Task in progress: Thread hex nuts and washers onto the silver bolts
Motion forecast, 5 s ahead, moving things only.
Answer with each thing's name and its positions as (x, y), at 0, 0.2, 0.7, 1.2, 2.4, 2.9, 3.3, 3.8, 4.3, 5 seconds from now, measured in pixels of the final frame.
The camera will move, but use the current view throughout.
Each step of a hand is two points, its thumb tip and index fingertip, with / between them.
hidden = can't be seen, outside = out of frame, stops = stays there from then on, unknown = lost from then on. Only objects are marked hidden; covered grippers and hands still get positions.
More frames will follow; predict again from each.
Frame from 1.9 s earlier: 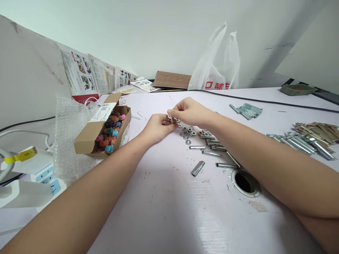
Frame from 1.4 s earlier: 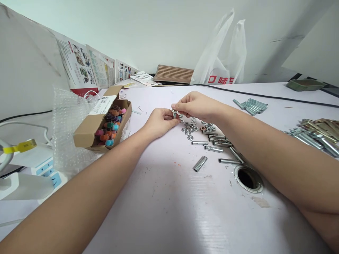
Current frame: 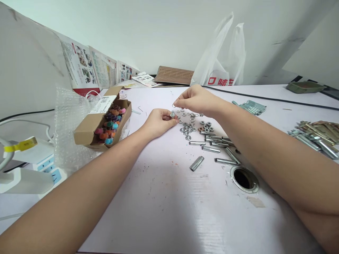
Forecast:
small silver spring washer: (173, 106) (172, 110) (172, 112) (172, 114) hidden hidden hidden hidden hidden hidden
right hand: (176, 107)/(178, 110) (175, 110)/(179, 114) (174, 110)/(182, 113) (200, 124)/(210, 119) (179, 114)/(170, 114) (172, 124)/(174, 112) (172, 100)/(179, 117) (170, 104)/(175, 120) (181, 88)/(183, 113) (173, 98)/(169, 105)

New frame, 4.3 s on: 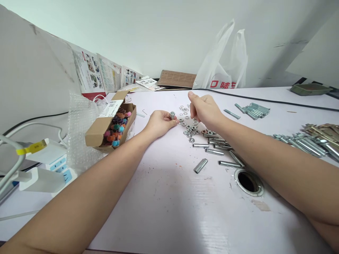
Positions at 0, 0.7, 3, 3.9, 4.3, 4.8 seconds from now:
silver bolt: hidden hidden (204, 111) (178, 122) stops
left hand: (181, 122)/(177, 122) (181, 121)/(176, 123) (168, 114)/(165, 108) (184, 114)/(178, 120) (186, 123)/(179, 126) (186, 125)/(177, 129)
right hand: (185, 93)/(187, 117) (177, 102)/(173, 108) (200, 115)/(210, 115) (191, 124)/(197, 126) (199, 128)/(203, 130) (197, 126)/(195, 125)

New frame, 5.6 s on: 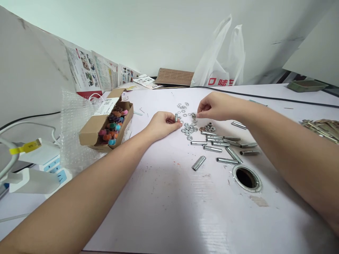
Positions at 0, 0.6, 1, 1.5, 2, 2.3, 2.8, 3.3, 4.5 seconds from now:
silver metal sleeve: hidden hidden (203, 128) (185, 113) (179, 113) (179, 113) (177, 122) (179, 123) (177, 119)
left hand: (184, 125)/(178, 127) (183, 125)/(180, 127) (183, 125)/(180, 127) (184, 125)/(178, 130) (184, 126)/(178, 128) (184, 126)/(179, 127) (176, 119)/(179, 109) (182, 118)/(181, 115) (183, 123)/(180, 118)
right hand: (198, 119)/(200, 118) (206, 135)/(212, 132) (210, 135)/(215, 130) (186, 116)/(181, 120) (176, 114)/(175, 118) (175, 115)/(178, 121) (174, 120)/(185, 123) (187, 120)/(187, 122) (185, 104)/(194, 107)

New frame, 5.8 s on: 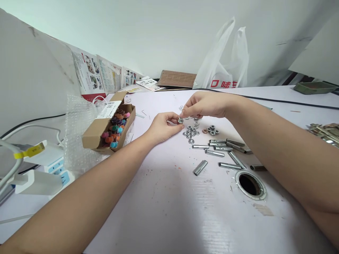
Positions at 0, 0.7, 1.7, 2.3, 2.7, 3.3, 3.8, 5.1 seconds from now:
small silver spring washer: hidden hidden (186, 134) (185, 116) (180, 116) (180, 119) (180, 119) hidden
silver hex nut: hidden hidden hidden hidden hidden (189, 131) (188, 120) (180, 117)
right hand: (178, 117)/(194, 116) (195, 117)/(200, 115) (189, 135)/(187, 135) (186, 120)/(189, 120) (179, 116)/(186, 121) (189, 134)/(194, 131) (191, 122)/(197, 122) (185, 121)/(189, 120)

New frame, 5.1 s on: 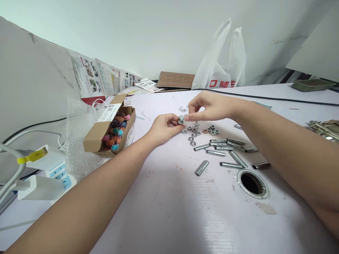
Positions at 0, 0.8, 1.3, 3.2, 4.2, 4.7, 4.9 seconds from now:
silver metal sleeve: hidden hidden hidden (239, 141) (248, 132) (241, 107) (235, 108)
left hand: (188, 127)/(182, 126) (188, 127)/(181, 125) (188, 127)/(181, 125) (179, 121)/(180, 122) stops
right hand: (186, 121)/(190, 121) (186, 94)/(192, 116) (181, 106)/(189, 116) (258, 152)/(254, 147) (249, 135)/(248, 136) (238, 106)/(244, 108) (236, 112)/(240, 112)

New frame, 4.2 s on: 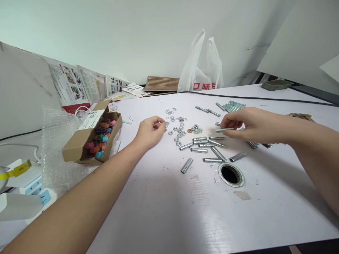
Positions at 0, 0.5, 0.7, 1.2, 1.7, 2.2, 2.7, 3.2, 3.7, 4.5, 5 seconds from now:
silver bolt: (213, 112) (213, 112) (213, 113) (169, 113) (165, 124) (165, 128) (164, 129) (165, 130) (166, 128) stops
silver metal sleeve: (225, 130) (219, 108) (213, 109) (197, 110) (176, 113) (165, 121) (165, 128) (167, 132) (167, 129) stops
left hand: (165, 125)/(166, 125) (165, 125)/(166, 126) (164, 124)/(166, 126) (169, 120)/(170, 126) (171, 125)/(164, 133) (169, 132)/(162, 137) (167, 135)/(167, 134) (168, 132)/(167, 129) (170, 132)/(165, 130) stops
right hand: (225, 133)/(225, 133) (216, 106)/(221, 108) (216, 112)/(219, 112) (178, 118)/(186, 121) (170, 109)/(171, 114) (160, 119)/(165, 125) (166, 132)/(172, 136) (177, 120)/(178, 123) (173, 119)/(175, 118) (172, 112)/(173, 112) (166, 119)/(169, 119)

